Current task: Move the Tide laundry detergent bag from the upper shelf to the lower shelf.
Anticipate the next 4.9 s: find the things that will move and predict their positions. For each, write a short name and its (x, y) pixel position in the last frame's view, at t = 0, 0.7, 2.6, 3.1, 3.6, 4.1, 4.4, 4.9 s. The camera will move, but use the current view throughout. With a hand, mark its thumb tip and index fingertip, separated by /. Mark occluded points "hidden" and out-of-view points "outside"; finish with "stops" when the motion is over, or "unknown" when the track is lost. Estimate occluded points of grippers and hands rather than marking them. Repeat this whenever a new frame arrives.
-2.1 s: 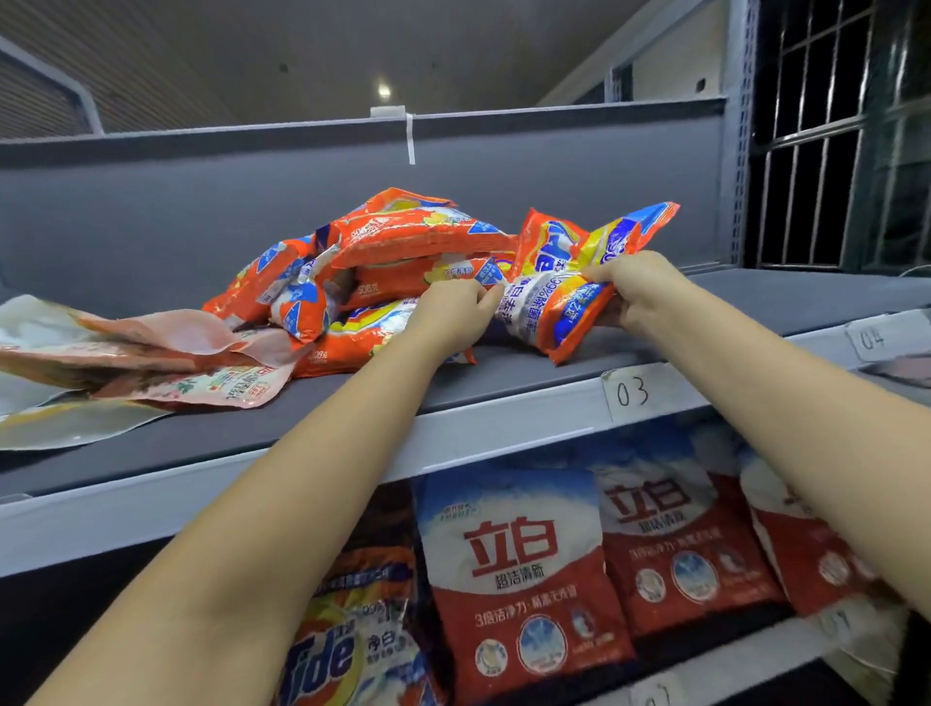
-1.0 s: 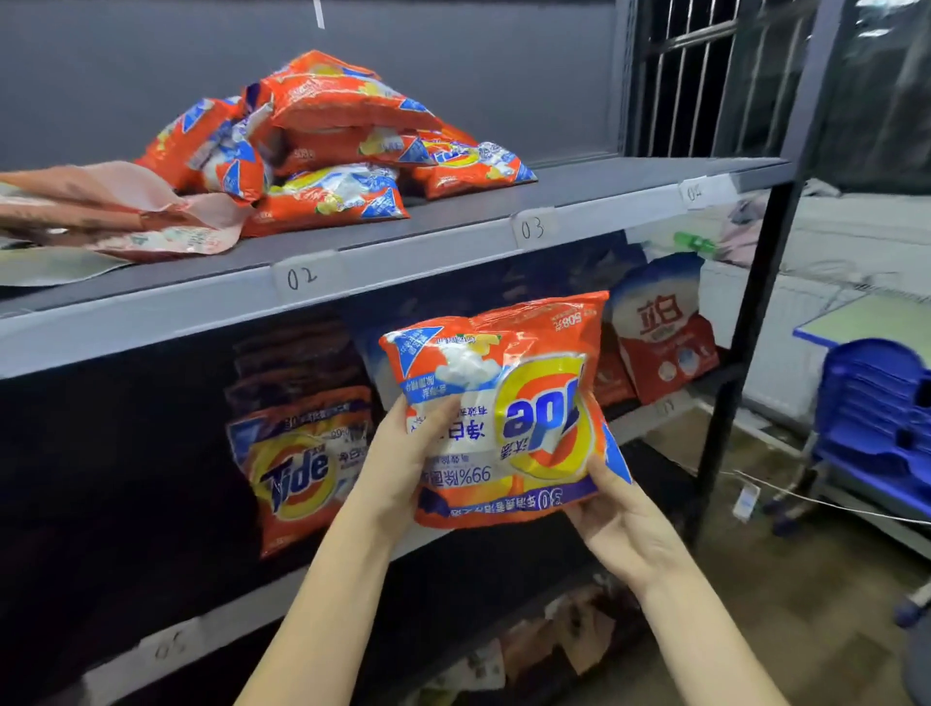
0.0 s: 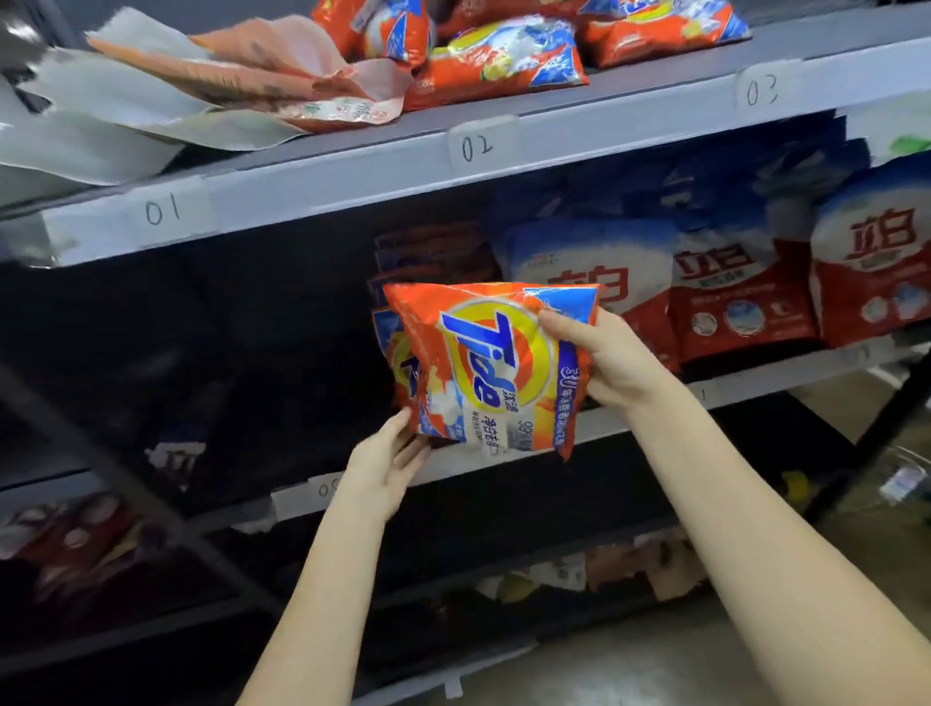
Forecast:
orange Tide detergent bag: (492, 367) (389, 450) (333, 297) (315, 298) stops
left hand: (414, 412)/(417, 414) (421, 408)/(425, 417) (307, 310)/(308, 319) (348, 389)/(356, 371) (507, 260)/(516, 236) outside outside outside
right hand: (537, 315)/(522, 310) (405, 389)/(416, 392) (368, 322)/(390, 314) (354, 396)/(364, 386) (549, 259)/(554, 232) outside outside outside

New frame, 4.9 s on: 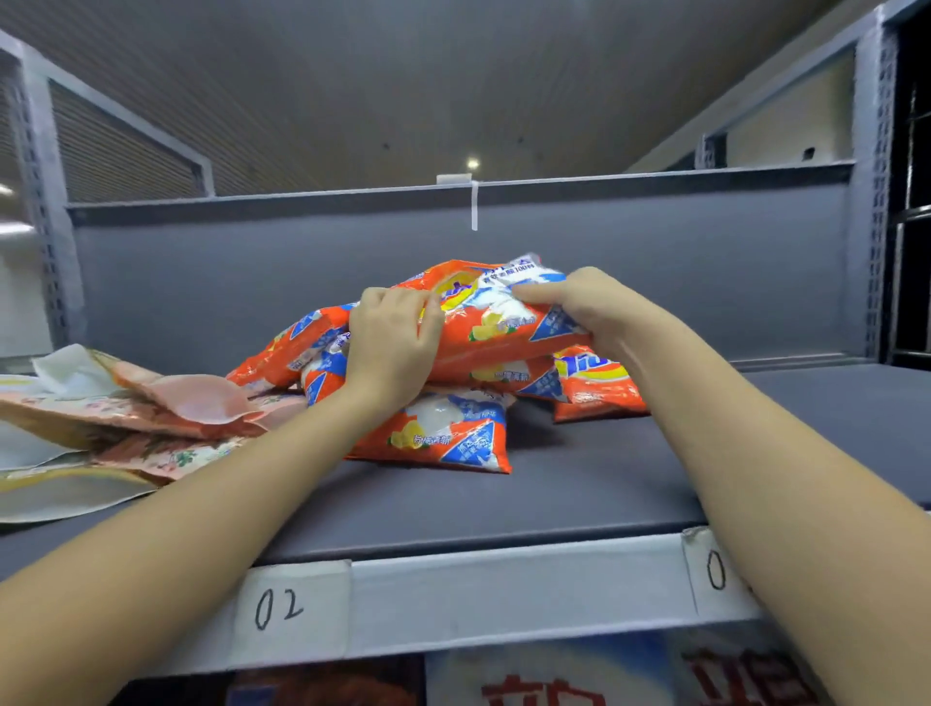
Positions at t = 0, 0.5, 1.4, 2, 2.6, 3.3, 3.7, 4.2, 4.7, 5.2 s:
orange Tide detergent bag: (487, 323) (523, 356) outside outside (202, 646) (217, 629) stops
left hand: (432, 295)/(433, 317) (428, 321)/(453, 321) outside (58, 702)/(68, 703) (176, 604)/(190, 605) outside/(159, 698) outside outside (563, 374)/(561, 349) (600, 344)/(571, 351)
right hand: (505, 296)/(522, 308) (609, 429)/(633, 326) outside outside unknown

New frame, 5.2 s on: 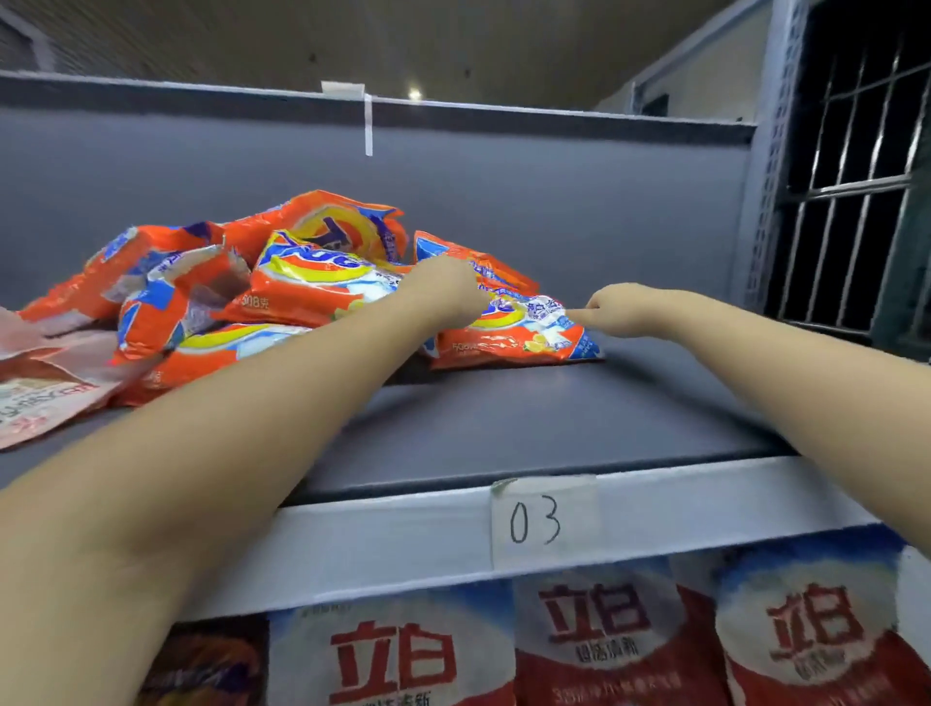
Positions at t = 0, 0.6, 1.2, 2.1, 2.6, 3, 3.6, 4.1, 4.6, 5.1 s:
orange Tide detergent bag: (512, 329) (515, 313) (629, 269) outside outside outside (67, 645) (59, 676) stops
left hand: (478, 288)/(451, 294) (476, 284)/(438, 309) (521, 167)/(529, 197) outside outside outside outside outside outside (262, 394)/(302, 376)
right hand: (568, 310)/(594, 325) (534, 298)/(534, 291) (712, 225)/(702, 202) outside outside outside/(6, 701) (92, 664)/(132, 644) outside outside (457, 455)/(470, 395)

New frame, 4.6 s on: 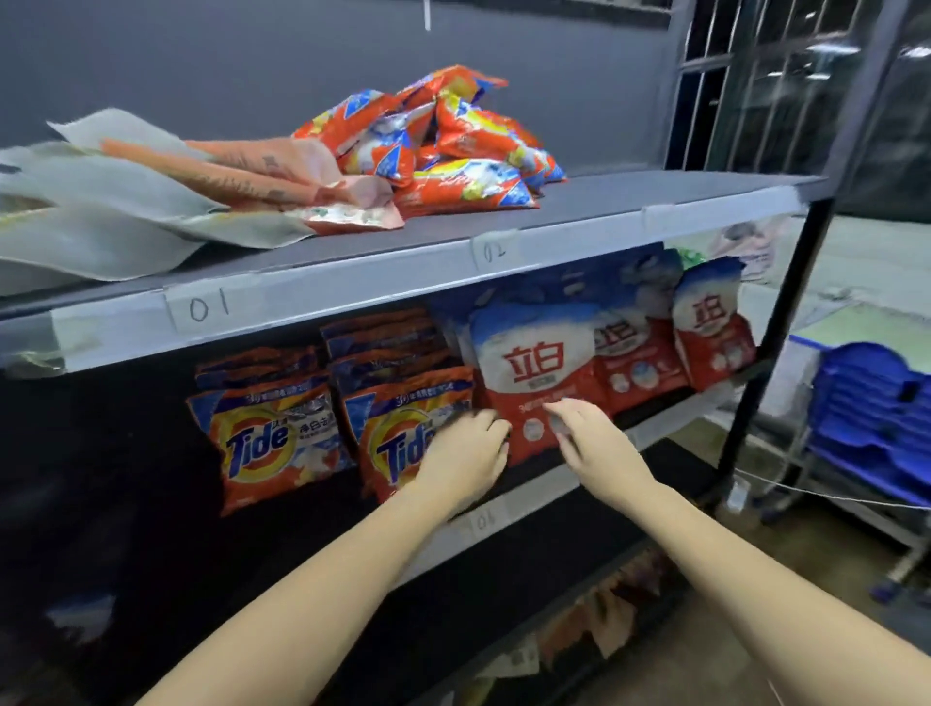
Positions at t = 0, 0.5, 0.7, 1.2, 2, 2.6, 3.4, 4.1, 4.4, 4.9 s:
orange Tide detergent bag: (541, 167) (541, 167) (541, 167) (541, 167) (540, 134) (674, 86) (632, 249) (303, 485) (273, 450) (263, 427)
left hand: (506, 435)/(506, 416) (600, 151)/(590, 151) (573, 102)/(559, 105) (533, 115)/(511, 121) (516, 115)/(494, 123) (633, 57)/(627, 65) (543, 189)/(506, 216) (200, 471)/(223, 478) (199, 440)/(224, 443) (214, 419)/(233, 417)
right hand: (561, 433)/(549, 405) (647, 185)/(637, 164) (626, 148)/(615, 134) (581, 139)/(580, 142) (557, 152)/(556, 149) (686, 92)/(686, 84) (656, 261)/(649, 257) (343, 469)/(340, 462) (323, 444)/(322, 441) (325, 426)/(333, 418)

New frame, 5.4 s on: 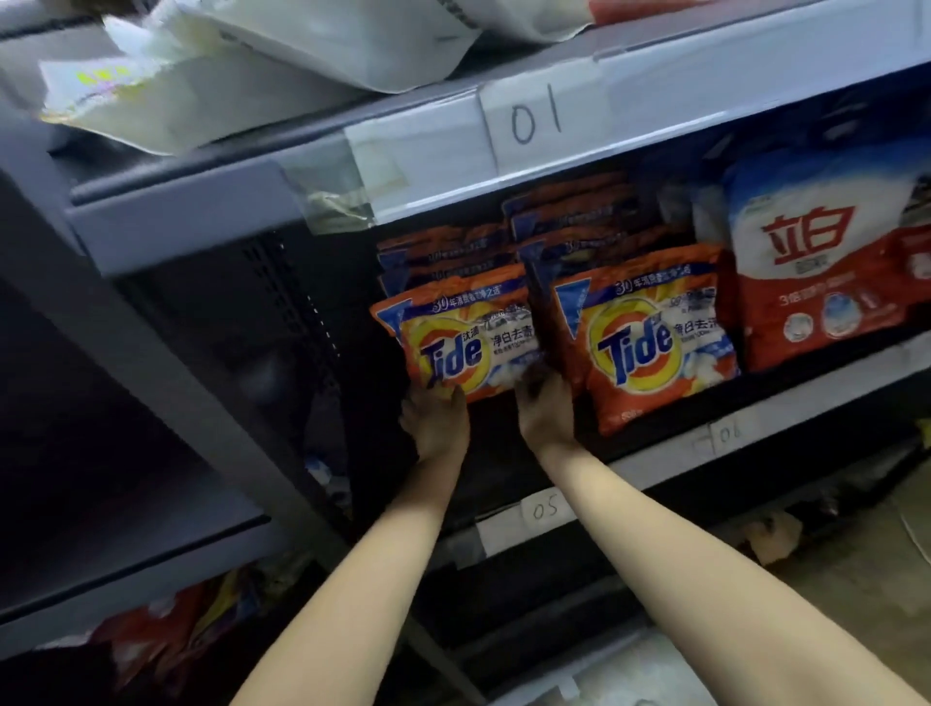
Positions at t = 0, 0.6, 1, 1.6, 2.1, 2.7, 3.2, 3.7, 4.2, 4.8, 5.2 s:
orange Tide detergent bag: (465, 338) (447, 290) stops
orange Tide detergent bag: outside outside outside outside outside outside outside (564, 393) (481, 373) (474, 361) (464, 334)
left hand: (457, 387)/(416, 379) (873, 366)/(855, 304) outside outside outside outside outside (485, 355)/(492, 362) (414, 340)/(440, 354) (459, 409)/(419, 386) (779, 480)/(769, 439)
right hand: (514, 379)/(527, 366) (924, 341)/outside outside outside outside outside outside (627, 396)/(624, 378) (525, 369)/(523, 351) (567, 422)/(573, 396) (831, 430)/(838, 381)

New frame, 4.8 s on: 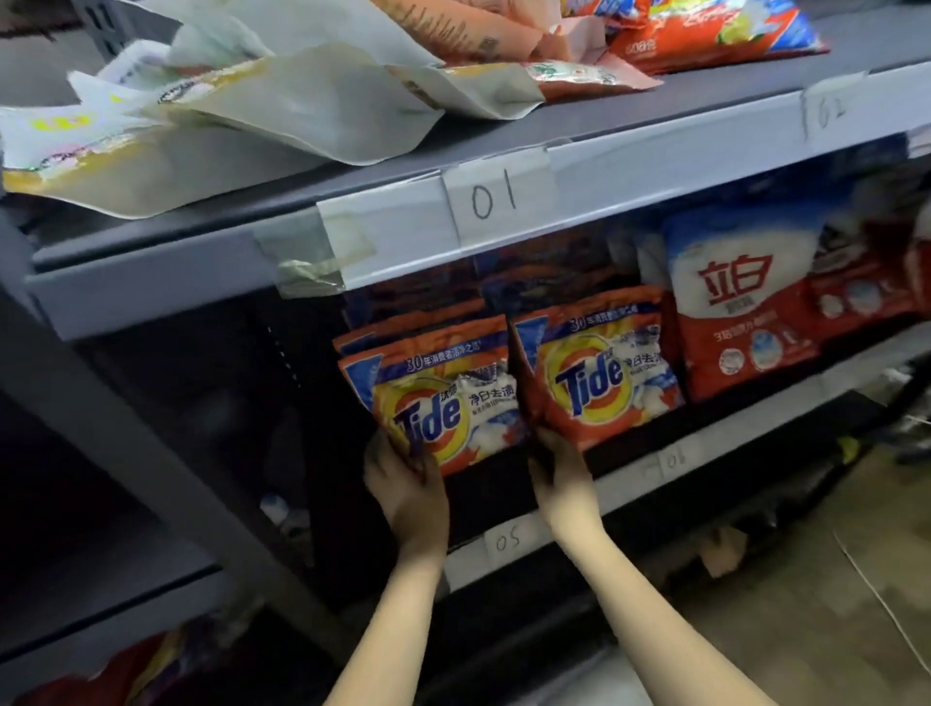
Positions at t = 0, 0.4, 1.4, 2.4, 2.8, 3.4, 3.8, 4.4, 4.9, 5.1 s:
orange Tide detergent bag: (441, 400) (431, 373) stops
orange Tide detergent bag: (713, 32) (713, 32) (712, 43) outside outside (652, 476) (477, 446) (461, 440) (473, 452) (473, 452)
left hand: (426, 449)/(386, 426) (721, 513)/(712, 474) outside/(686, 10) outside outside (572, 454)/(572, 452) (399, 422)/(413, 422) (390, 417)/(363, 413) (626, 470)/(610, 444) (817, 388)/(780, 361)
right hand: (531, 460)/(536, 434) (763, 466)/(766, 421) outside/(760, 22) outside outside (683, 460)/(674, 455) (522, 441)/(519, 427) (530, 437)/(527, 434) (692, 438)/(671, 410) (868, 378)/(836, 337)

